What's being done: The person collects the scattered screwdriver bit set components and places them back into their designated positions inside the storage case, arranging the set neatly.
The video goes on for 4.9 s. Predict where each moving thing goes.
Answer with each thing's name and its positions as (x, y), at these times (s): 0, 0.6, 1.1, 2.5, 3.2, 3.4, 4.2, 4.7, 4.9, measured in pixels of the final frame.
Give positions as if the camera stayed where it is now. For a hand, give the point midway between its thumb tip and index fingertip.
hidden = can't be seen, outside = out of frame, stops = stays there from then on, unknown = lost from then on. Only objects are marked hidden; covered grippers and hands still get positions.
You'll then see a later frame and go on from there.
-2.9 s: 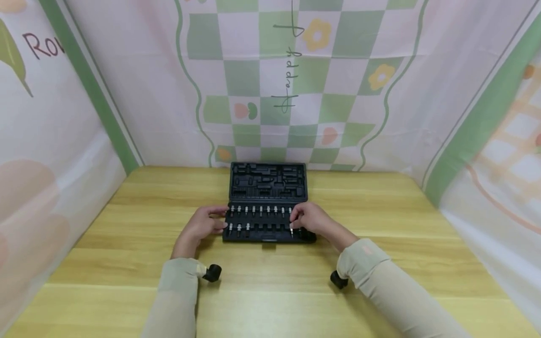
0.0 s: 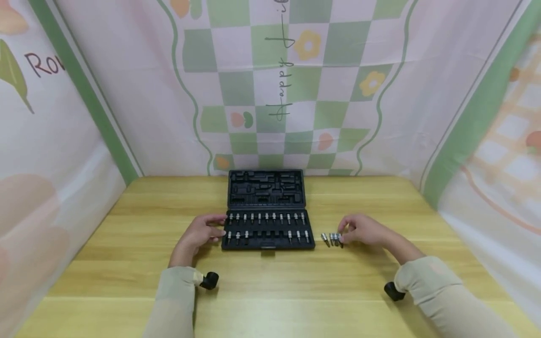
silver screwdriver bit socket: (341, 239) (341, 235) (338, 230) (319, 221) (305, 224) (303, 226) (292, 231) (284, 234) (283, 234)
right hand: (351, 235) (351, 233) (349, 230) (330, 218) (317, 223) (315, 224) (303, 228) (294, 231) (293, 231)

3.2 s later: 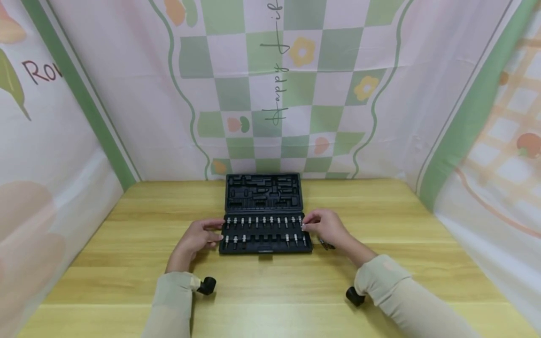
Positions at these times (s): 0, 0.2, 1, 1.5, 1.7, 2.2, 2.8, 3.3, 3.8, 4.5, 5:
silver screwdriver bit socket: (303, 227) (300, 229) (289, 234) (281, 237) stops
right hand: (314, 225) (312, 227) (301, 231) (291, 234) (290, 234) (289, 234) (288, 231) (287, 231) (287, 232) (293, 227) (305, 223)

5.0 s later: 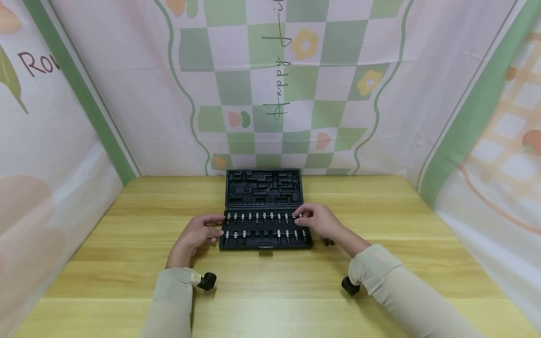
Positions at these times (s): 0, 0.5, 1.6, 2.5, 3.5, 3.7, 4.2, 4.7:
silver screwdriver bit socket: (332, 242) (332, 242) (332, 242) (332, 235) (330, 220) (326, 216) (318, 213) (308, 212)
right hand: (306, 219) (319, 221) (336, 230) (343, 236) (341, 221) (338, 217) (329, 214) (319, 213)

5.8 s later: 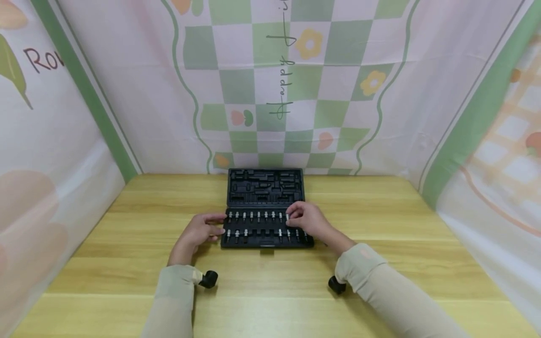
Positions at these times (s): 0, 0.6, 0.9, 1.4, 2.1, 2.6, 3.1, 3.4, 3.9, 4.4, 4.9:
silver screwdriver bit socket: (287, 219) (277, 222) (274, 224) (272, 230) stops
right hand: (298, 219) (288, 222) (285, 224) (283, 227) (281, 227) (280, 227) (285, 221) (294, 219) (310, 215) (322, 217) (333, 222)

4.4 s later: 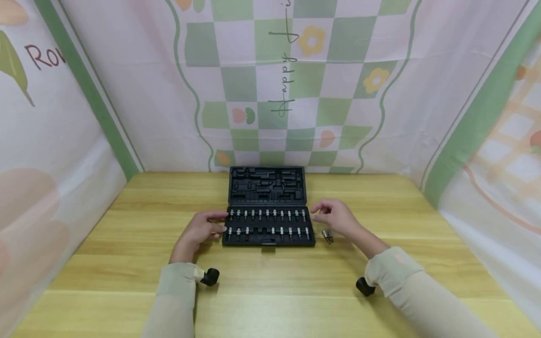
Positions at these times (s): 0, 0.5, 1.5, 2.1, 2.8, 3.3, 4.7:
silver screwdriver bit socket: (330, 236) (330, 236) (331, 233) (329, 224) (325, 214) (316, 211) (299, 217)
right hand: (324, 215) (335, 221) (341, 232) (340, 224) (335, 212) (328, 210) (310, 215)

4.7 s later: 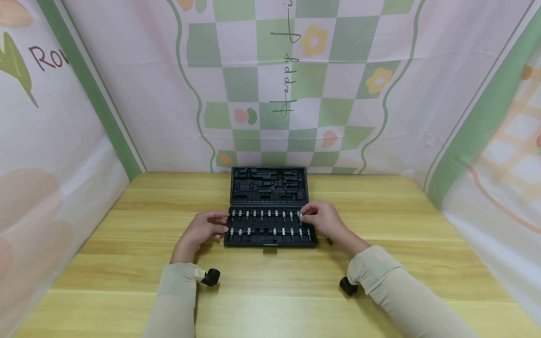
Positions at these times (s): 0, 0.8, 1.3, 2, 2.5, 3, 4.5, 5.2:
silver screwdriver bit socket: (301, 218) (294, 220) (287, 221) (278, 224) (271, 227) (267, 229) stops
right hand: (312, 216) (305, 218) (298, 220) (289, 223) (281, 225) (277, 228) (278, 224) (290, 216)

